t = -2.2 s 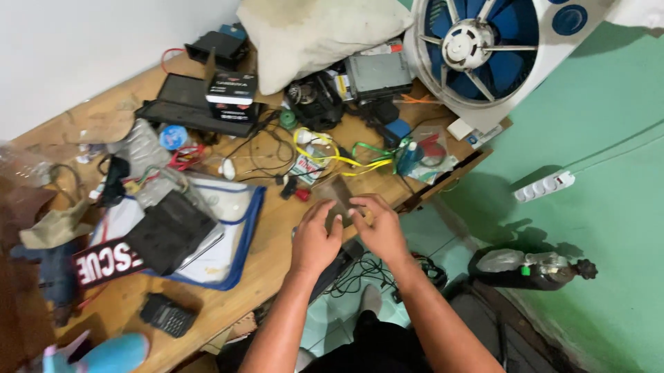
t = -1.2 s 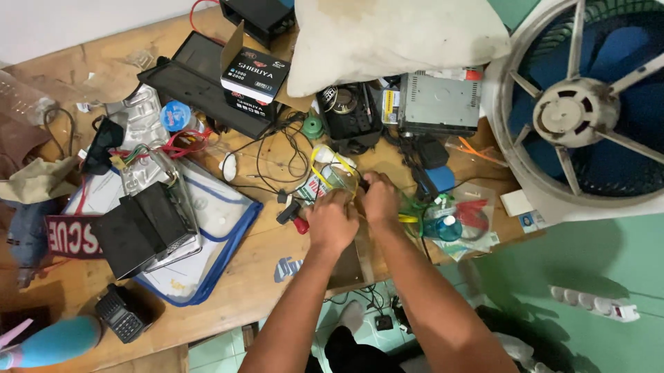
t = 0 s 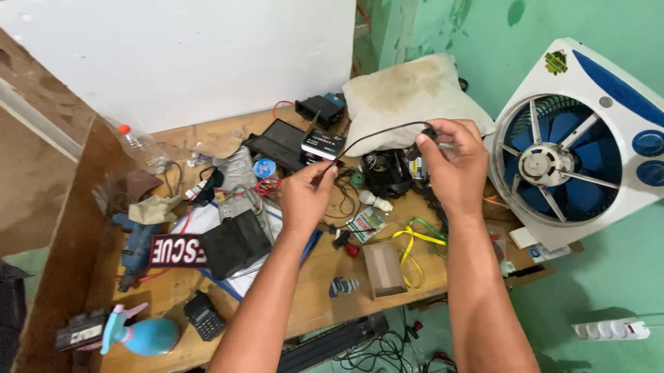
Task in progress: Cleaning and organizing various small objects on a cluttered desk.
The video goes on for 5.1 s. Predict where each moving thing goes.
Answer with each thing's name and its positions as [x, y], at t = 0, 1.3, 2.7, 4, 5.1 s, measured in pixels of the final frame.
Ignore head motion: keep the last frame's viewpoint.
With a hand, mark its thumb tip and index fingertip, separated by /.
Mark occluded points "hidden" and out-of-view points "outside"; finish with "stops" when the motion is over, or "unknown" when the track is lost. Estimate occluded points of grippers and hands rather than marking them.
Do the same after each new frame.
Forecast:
black plug adapter with cable: [427, 136] [289, 202] [271, 217] [267, 232] [258, 238]
left hand: [333, 169]/[331, 164] [282, 214]/[276, 199] [271, 227]/[263, 209] [275, 238]/[267, 221] [265, 246]/[256, 230]
right hand: [420, 139]/[429, 124] [316, 204]/[313, 184] [293, 222]/[295, 200] [285, 239]/[283, 208] [280, 243]/[277, 226]

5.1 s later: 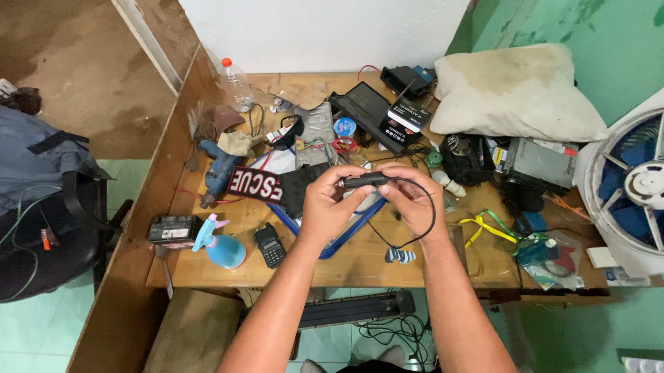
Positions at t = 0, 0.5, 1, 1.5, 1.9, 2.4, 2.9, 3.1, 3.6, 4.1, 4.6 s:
black plug adapter with cable: [364, 181] [317, 190] [219, 216] [114, 295] outside outside outside outside outside outside outside
left hand: [369, 190]/[364, 173] [324, 199]/[317, 184] [226, 223]/[213, 211] [117, 305]/[83, 300] outside outside outside outside outside outside outside
right hand: [383, 191]/[385, 174] [337, 199]/[339, 180] [301, 172]/[283, 170] [143, 286]/[132, 278] outside outside outside outside outside outside outside

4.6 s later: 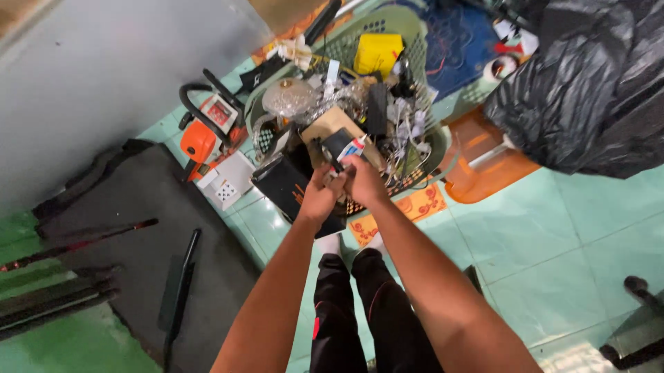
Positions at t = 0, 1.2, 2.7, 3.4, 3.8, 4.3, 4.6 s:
left hand: [343, 175]/[335, 168] [396, 327]/[397, 286] outside outside outside outside outside
right hand: [341, 176]/[342, 162] [424, 320]/[451, 301] outside outside outside outside outside

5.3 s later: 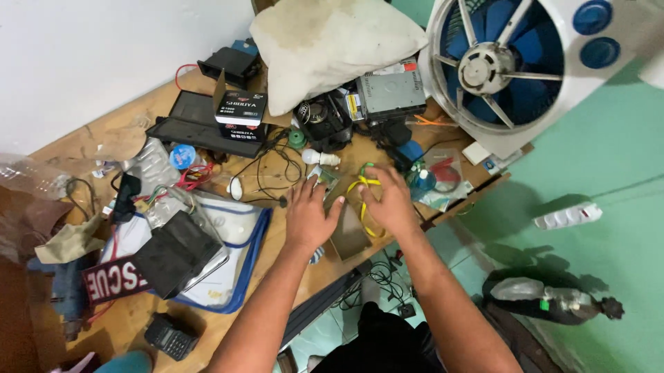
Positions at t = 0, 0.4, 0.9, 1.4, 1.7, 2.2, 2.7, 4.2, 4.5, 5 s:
white light bulb in socket: [320, 157] [320, 157] [319, 158] [297, 175] [264, 199] [221, 227] [161, 289] outside outside outside
left hand: [340, 200]/[325, 183] [341, 186]/[327, 175] [316, 194]/[302, 185] [292, 186]/[272, 173] [261, 198]/[243, 187] [212, 233]/[196, 217] [151, 290]/[130, 273] outside outside outside
right hand: [362, 187]/[368, 169] [349, 174]/[351, 159] [329, 169]/[331, 155] [312, 185]/[311, 175] [286, 207]/[280, 190] [251, 214]/[242, 207] [188, 287]/[178, 264] outside outside outside

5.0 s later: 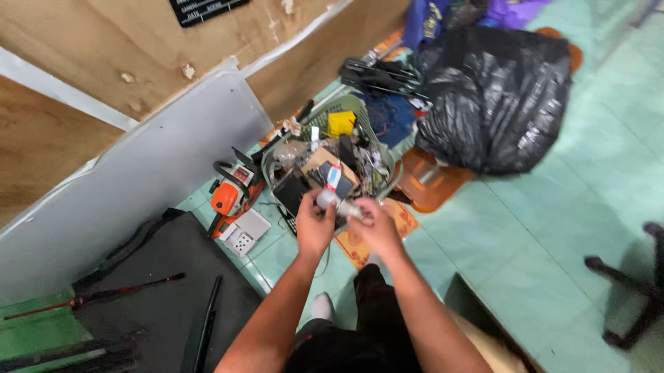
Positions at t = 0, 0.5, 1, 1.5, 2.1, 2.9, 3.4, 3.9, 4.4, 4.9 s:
white light bulb in socket: [338, 203] [328, 192] [313, 177] [313, 177] [313, 177] hidden hidden hidden hidden hidden
left hand: [334, 201]/[322, 189] [327, 195]/[320, 194] [314, 183]/[320, 186] [318, 183]/[320, 182] [533, 328]/[543, 307] outside outside outside outside outside
right hand: [350, 219]/[355, 204] [334, 203]/[342, 198] [320, 192]/[326, 181] [336, 191]/[340, 184] [575, 329]/[602, 321] outside outside outside outside outside

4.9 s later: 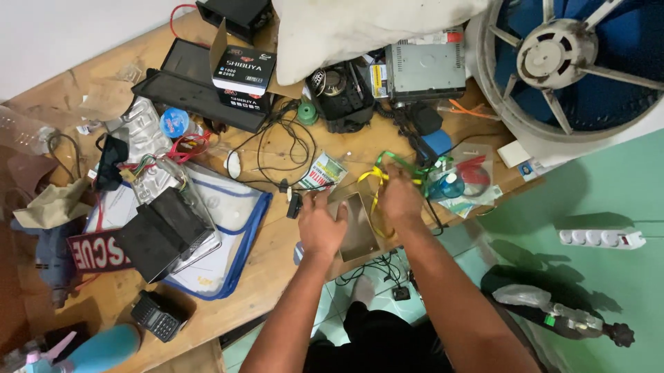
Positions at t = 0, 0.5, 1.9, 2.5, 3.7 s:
yellow strap: [378, 176] [379, 152] [390, 175] [390, 175] hidden
green strap: [397, 161] [387, 141] [404, 160] [404, 160] hidden
left hand: [343, 205]/[327, 189] [368, 188]/[348, 153] [404, 203]/[398, 173] [429, 282]/[439, 273] [372, 316]/[374, 309]
right hand: [381, 187]/[388, 167] [388, 157]/[393, 151] [447, 219]/[465, 206] [471, 301]/[481, 294] [384, 337]/[391, 336]

